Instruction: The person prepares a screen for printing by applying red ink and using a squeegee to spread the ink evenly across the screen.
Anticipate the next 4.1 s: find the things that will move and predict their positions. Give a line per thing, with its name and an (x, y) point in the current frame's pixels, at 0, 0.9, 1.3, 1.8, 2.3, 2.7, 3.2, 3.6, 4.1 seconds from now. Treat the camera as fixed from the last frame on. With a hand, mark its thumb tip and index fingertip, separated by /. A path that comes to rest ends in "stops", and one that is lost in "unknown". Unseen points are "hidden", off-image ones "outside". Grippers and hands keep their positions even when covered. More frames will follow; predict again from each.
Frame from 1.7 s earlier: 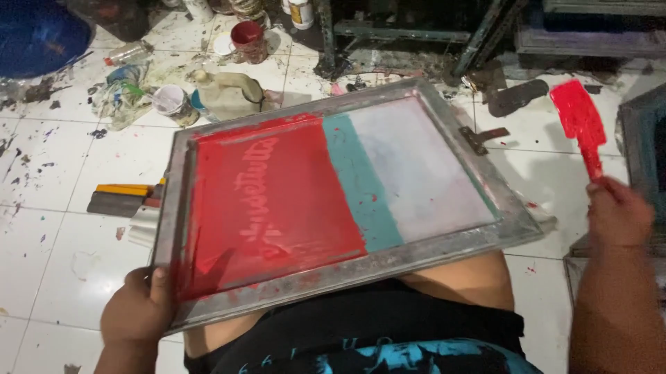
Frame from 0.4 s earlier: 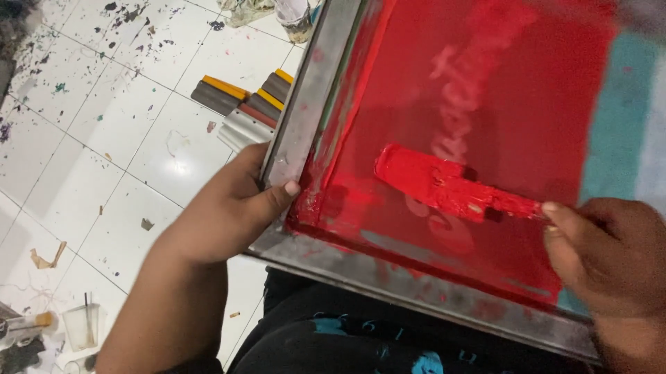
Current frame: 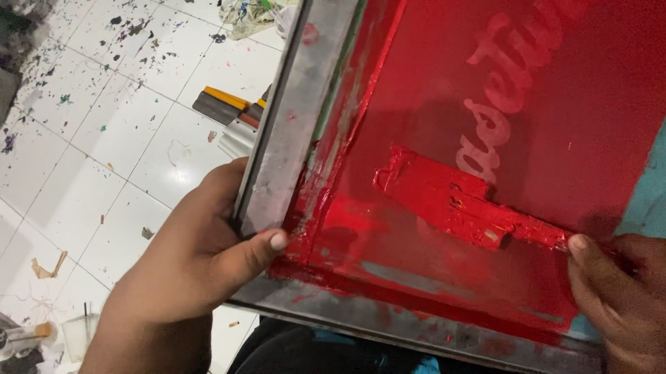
metal-framed printing screen: (552, 130) (561, 138) (580, 136) (577, 138) (587, 140) (581, 145) (581, 136) (594, 129) (625, 127)
red ink-covered spatula: (473, 210) (548, 235) (511, 234) (552, 242) (545, 234) (559, 214) (487, 216) (463, 214) (485, 222)
left hand: (279, 231)/(285, 175) (279, 268)/(284, 181) (277, 275)/(283, 172) (275, 268)/(275, 179) (274, 267)/(275, 182) (277, 257)/(277, 186) (278, 246)/(281, 175) (274, 242)/(275, 172) (277, 239)/(281, 175)
right hand: (577, 249)/(570, 238) (613, 318)/(638, 285) (604, 311)/(615, 274) (644, 315)/(645, 272) (665, 287)/(664, 302) (634, 270)/(655, 252) (577, 256)/(594, 232) (546, 256)/(548, 227) (576, 272)/(577, 238)

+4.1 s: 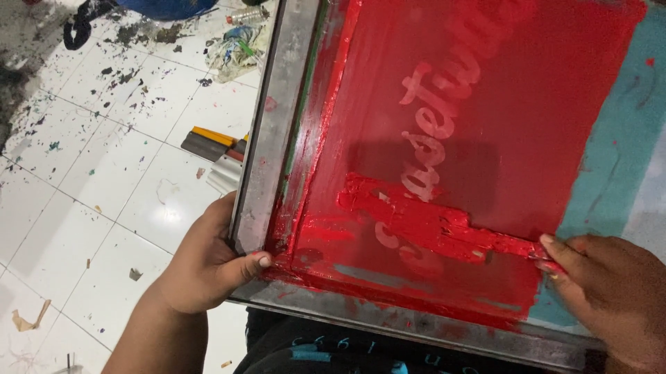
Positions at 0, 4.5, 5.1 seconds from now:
metal-framed printing screen: (552, 135) (472, 213) (472, 213)
red ink-covered spatula: (463, 232) (569, 182) (475, 166)
aluminium squeegee with red-orange blade: (229, 169) (253, 118) (312, 113)
left hand: (265, 258)/(267, 199) (266, 156)/(270, 150) (301, 151)/(316, 130)
right hand: (550, 271)/(545, 238) (582, 236)/(574, 242) (510, 225)/(504, 224)

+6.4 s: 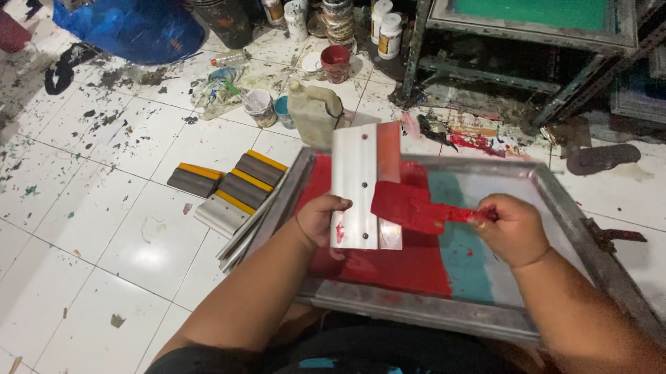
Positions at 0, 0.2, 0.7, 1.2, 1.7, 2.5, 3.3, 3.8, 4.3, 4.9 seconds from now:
red ink-covered spatula: (427, 210) (418, 209) (418, 185) (424, 201) (417, 188) (435, 192) (421, 192) (449, 182) (446, 176) (420, 184)
aluminium squeegee with red-orange blade: (366, 187) (359, 190) (363, 172) (341, 164) (375, 193) (359, 191) (372, 212) (362, 199) (375, 214) (374, 216)
left hand: (346, 207)/(370, 207) (347, 213)/(364, 191) (365, 204)/(365, 179) (343, 193)/(348, 170) (359, 214)/(373, 193) (343, 213)/(363, 199) (361, 222)/(388, 208) (342, 215)/(369, 207) (358, 227)/(382, 212) (361, 228)/(386, 213)
right hand: (470, 217)/(481, 215) (460, 223)/(472, 221) (460, 212)/(473, 212) (469, 216)/(479, 218) (460, 220)/(457, 204) (485, 210)/(482, 192) (470, 209)/(472, 196) (497, 202)/(499, 182) (471, 217)/(493, 205) (465, 220)/(482, 194)

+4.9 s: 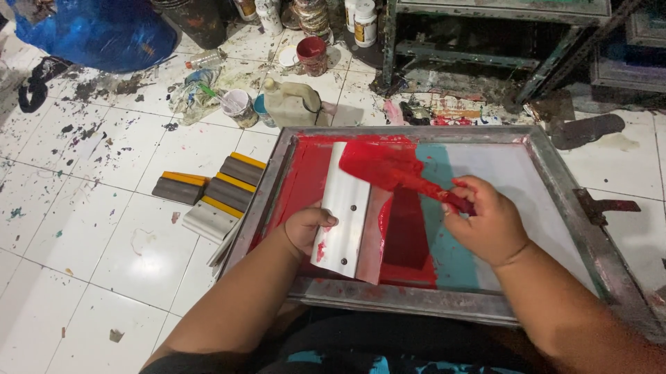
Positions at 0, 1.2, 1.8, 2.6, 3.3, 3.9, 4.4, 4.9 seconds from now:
red ink-covered spatula: (398, 175) (376, 162) (404, 165) (383, 221) (442, 173) (397, 210) (443, 193) (368, 208)
aluminium squeegee with red-orange blade: (352, 212) (349, 215) (332, 197) (346, 185) (329, 171) (339, 181) (328, 172) (343, 181)
left hand: (338, 225)/(363, 208) (335, 224)/(357, 216) (315, 212)/(340, 202) (329, 207)/(352, 186) (316, 199)/(332, 178) (320, 199)/(340, 194) (310, 192)/(336, 183) (324, 201)/(337, 203)
right hand: (446, 208)/(460, 180) (439, 202)/(429, 187) (471, 193)/(461, 181) (438, 231)/(437, 227) (487, 202)/(492, 192) (450, 210)/(445, 195) (483, 198)/(482, 179) (434, 214)/(433, 197)

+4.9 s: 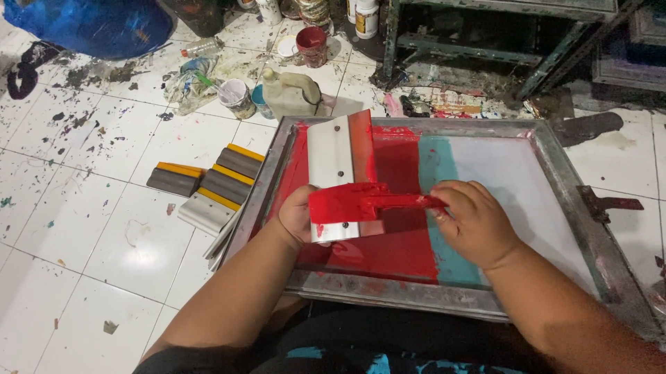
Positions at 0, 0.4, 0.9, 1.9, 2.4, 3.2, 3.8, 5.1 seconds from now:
metal-framed printing screen: (427, 205) (427, 205) (427, 205) (427, 205) (427, 205) (427, 205) (427, 205) (576, 134)
red ink-covered spatula: (369, 203) (396, 187) (441, 165) outside (522, 225) hidden hidden hidden
aluminium squeegee with red-orange blade: (344, 175) (336, 168) (337, 169) (285, 179) (231, 194) (325, 226) (352, 257) hidden
left hand: (325, 195)/(338, 197) (319, 187)/(338, 183) (319, 188)/(340, 178) (268, 197)/(287, 185) (217, 214)/(232, 189) (294, 220)/(327, 217) (323, 220)/(346, 222) (245, 150)/(242, 117)
right hand: (436, 209)/(436, 192) (458, 193)/(452, 179) (477, 192)/(471, 186) outside (540, 248)/(545, 263) (515, 112)/(506, 109) (379, 233)/(369, 213) unknown

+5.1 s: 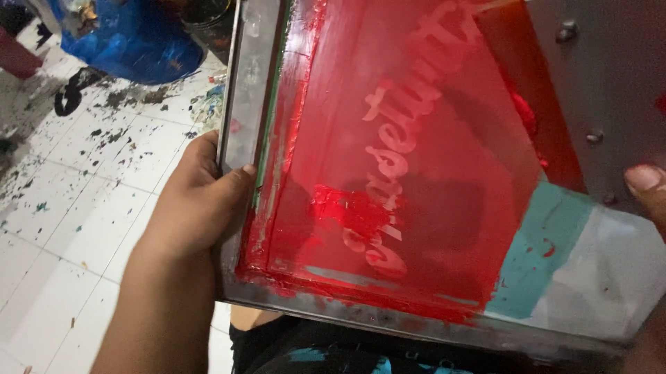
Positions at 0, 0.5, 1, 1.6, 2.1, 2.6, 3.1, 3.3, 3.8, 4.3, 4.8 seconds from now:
metal-framed printing screen: (520, 156) (508, 143) (532, 160) (538, 161) (533, 169) (536, 167) (535, 166) (522, 172) (494, 161) (480, 171) (489, 170)
aluminium squeegee with red-orange blade: hidden (527, 29) outside (450, 54) (424, 187) (478, 71) (416, 240) (428, 239) (370, 228) (373, 265) (385, 238)
left hand: (250, 164)/(250, 138) (236, 208)/(221, 163) (236, 217)/(222, 162) (237, 213)/(231, 168) (238, 209)/(235, 168) (241, 203)/(232, 162) (240, 207)/(229, 169) (245, 199)/(235, 167) (245, 188)/(236, 161) (248, 195)/(242, 178) (254, 195)/(240, 175)

